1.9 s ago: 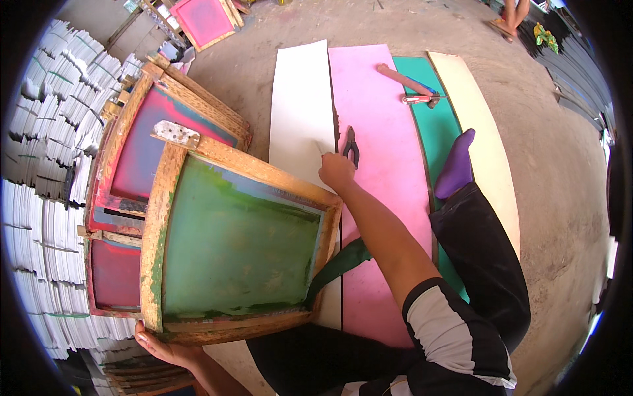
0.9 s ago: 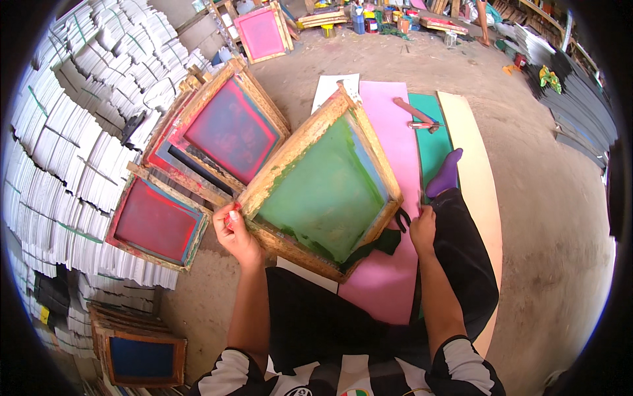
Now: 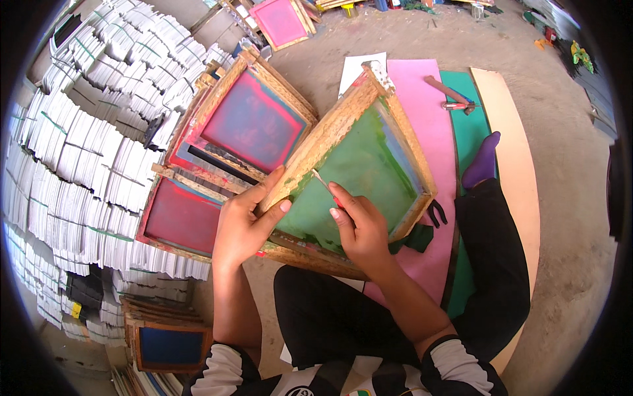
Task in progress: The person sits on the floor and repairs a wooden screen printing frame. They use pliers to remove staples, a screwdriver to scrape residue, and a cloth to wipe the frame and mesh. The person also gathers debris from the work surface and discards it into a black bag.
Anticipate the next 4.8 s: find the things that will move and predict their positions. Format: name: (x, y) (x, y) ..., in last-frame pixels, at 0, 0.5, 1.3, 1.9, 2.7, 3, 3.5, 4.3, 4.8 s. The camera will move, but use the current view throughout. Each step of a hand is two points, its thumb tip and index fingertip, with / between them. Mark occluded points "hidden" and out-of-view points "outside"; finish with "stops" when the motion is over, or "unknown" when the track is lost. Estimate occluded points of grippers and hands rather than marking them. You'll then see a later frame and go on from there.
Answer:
red-handled screwdriver: (333, 196) (335, 194) (345, 183) (343, 184) (340, 190) (340, 190) (344, 186) (326, 212) (327, 214)
left hand: (285, 204)/(276, 173) (288, 205)/(278, 169) (288, 206)/(278, 169) (287, 206)/(278, 173) (289, 205)/(279, 173) (290, 207)/(280, 173) (289, 207)/(281, 174) (286, 209)/(282, 189) (288, 206)/(287, 192)
right hand: (337, 210)/(334, 186) (337, 205)/(332, 181) (353, 189)/(332, 174) (352, 188)/(333, 175) (342, 199)/(335, 180) (342, 202)/(334, 182) (350, 193)/(336, 179) (335, 233)/(327, 205) (336, 237)/(329, 207)

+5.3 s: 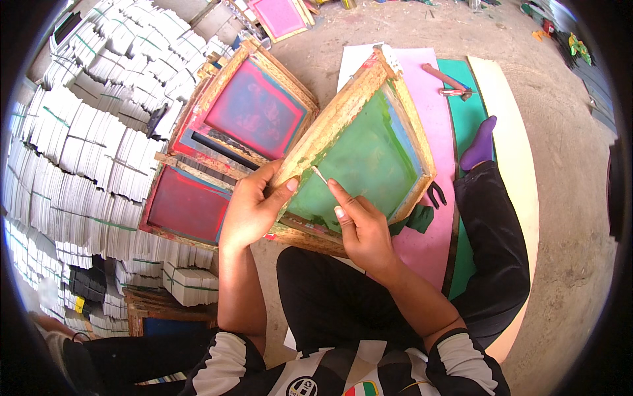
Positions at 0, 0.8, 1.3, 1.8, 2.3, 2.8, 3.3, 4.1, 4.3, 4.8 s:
wooden screen frame with green mesh: (350, 159) (352, 158) (351, 157) (352, 155) (352, 157) (352, 159) (352, 159) (352, 164) (354, 168) (332, 177)
red-handled screwdriver: (332, 189) (336, 189) (333, 181) (334, 179) (335, 179) (335, 178) (339, 184) (349, 200) (414, 177) (423, 201)
left hand: (294, 182)/(293, 168) (294, 182)/(293, 168) (293, 187)/(289, 162) (294, 186)/(290, 162) (295, 187)/(292, 161) (294, 183)/(292, 161) (290, 178)/(290, 158) (290, 174)/(292, 160) (281, 178)/(285, 165) (259, 195)/(261, 183)
right hand: (341, 212)/(333, 181) (340, 213)/(333, 181) (337, 214)/(329, 184) (335, 204)/(329, 180) (343, 200)/(332, 178) (338, 194)/(325, 174) (338, 190)/(322, 174) (347, 188)/(329, 178) (400, 180)/(400, 171) (415, 200)/(426, 196)

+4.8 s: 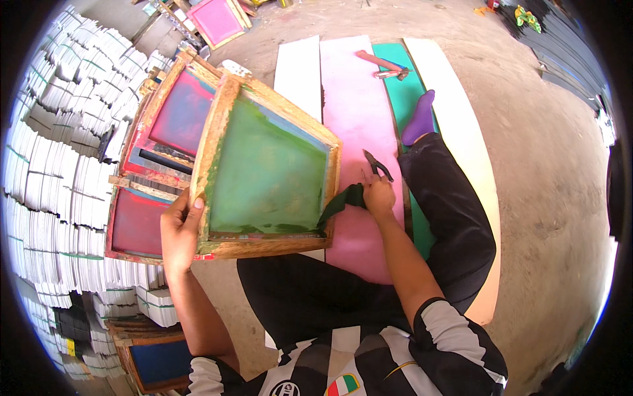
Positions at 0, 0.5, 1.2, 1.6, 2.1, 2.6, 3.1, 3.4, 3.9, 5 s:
wooden screen frame with green mesh: (267, 170) (273, 164) (273, 159) (274, 158) (293, 153) (290, 152) (287, 152) (326, 129) (341, 123) (337, 122)
black-handled pliers: (377, 165) (369, 166) (217, 203) (194, 210) (138, 223) (207, 211) (212, 226) (224, 259) (236, 212) (244, 206)
left hand: (200, 198)/(202, 187) (214, 190)/(209, 195) (217, 193)/(212, 190) (222, 196)/(215, 190) (236, 196)/(225, 185) (237, 190)/(225, 182) (231, 178)/(223, 171) (264, 122)/(260, 113) (272, 123)/(272, 107) (268, 121)/(268, 110)
right hand: (363, 183)/(374, 178) (370, 173)/(382, 163) (267, 205)/(258, 196) (268, 201)/(259, 194) (292, 198)/(288, 197) (281, 209)/(279, 201) (279, 215)/(281, 207) (283, 252)/(283, 244) (250, 190)/(253, 193) (254, 186)/(257, 193)

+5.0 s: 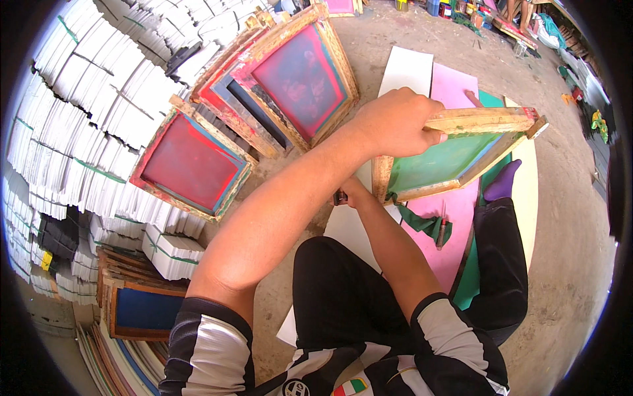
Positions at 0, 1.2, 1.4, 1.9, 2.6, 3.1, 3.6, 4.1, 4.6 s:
wooden screen frame with green mesh: (447, 153) (448, 158) (448, 158) (448, 158) (436, 151) (435, 149) (440, 155) stops
black-handled pliers: (339, 197) (341, 182) (343, 185) (340, 182) (338, 197) (452, 205) (481, 188) (481, 185) (474, 172)
left hand: (438, 137)/(435, 124) (334, 155)/(331, 153) (341, 159)/(340, 158) (329, 149)/(328, 160) (406, 144)/(404, 110) (416, 143)/(406, 117) (421, 152)/(411, 125) stops
right hand: (331, 174)/(330, 181) (335, 178)/(335, 180) (336, 178)/(335, 180) (334, 178)/(333, 180) (332, 188)/(330, 188) (447, 207)/(442, 205) (478, 195)/(477, 201) (477, 192)/(481, 199) (474, 186)/(482, 187)

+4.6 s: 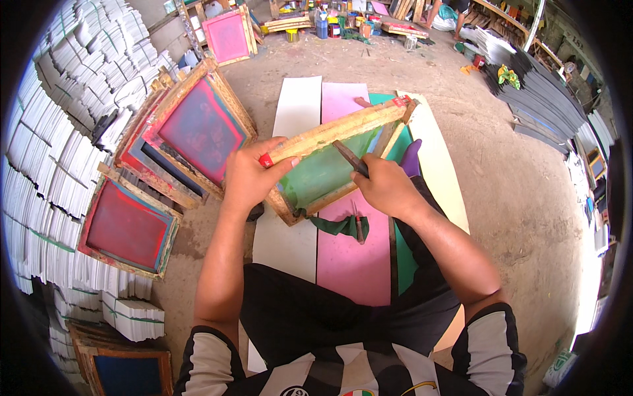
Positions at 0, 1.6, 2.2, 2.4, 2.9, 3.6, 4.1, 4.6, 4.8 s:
wooden screen frame with green mesh: (334, 163) (315, 152) (324, 150) (325, 150) (326, 149) (320, 152) (323, 156) stops
black-handled pliers: (353, 161) (332, 148) (257, 222) (255, 216) (253, 222) (317, 190) (340, 165) (343, 161) (345, 161)
left hand: (294, 161)/(282, 141) (278, 141)/(267, 128) (277, 128)/(268, 117) (276, 126)/(268, 116) (277, 127)/(268, 116) (276, 136)/(268, 124) (283, 144)/(273, 128) (287, 148)/(277, 131) (286, 149)/(276, 131)
right hand: (355, 173)/(366, 172) (325, 152)/(332, 149) (251, 220)/(254, 227) (246, 209)/(248, 219) (246, 210)/(248, 222) (314, 182)/(307, 188) (336, 157)/(325, 166) (340, 153)/(329, 162) (340, 152)/(331, 162)

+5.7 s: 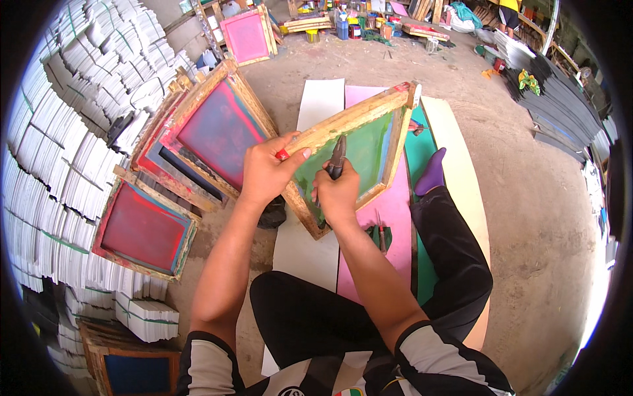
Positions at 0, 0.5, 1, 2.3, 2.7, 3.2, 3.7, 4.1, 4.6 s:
black-handled pliers: (336, 160) (328, 151) (351, 165) (362, 169) (365, 168) (363, 169) (340, 160) (334, 156) (360, 184)
right hand: (320, 171)/(325, 168) (320, 163)/(324, 159) (344, 160)/(337, 161) (356, 164)/(352, 175) (358, 159)/(354, 172) (352, 173)/(353, 170) (327, 167)/(329, 164) (321, 163)/(323, 159) (365, 178)/(352, 171)

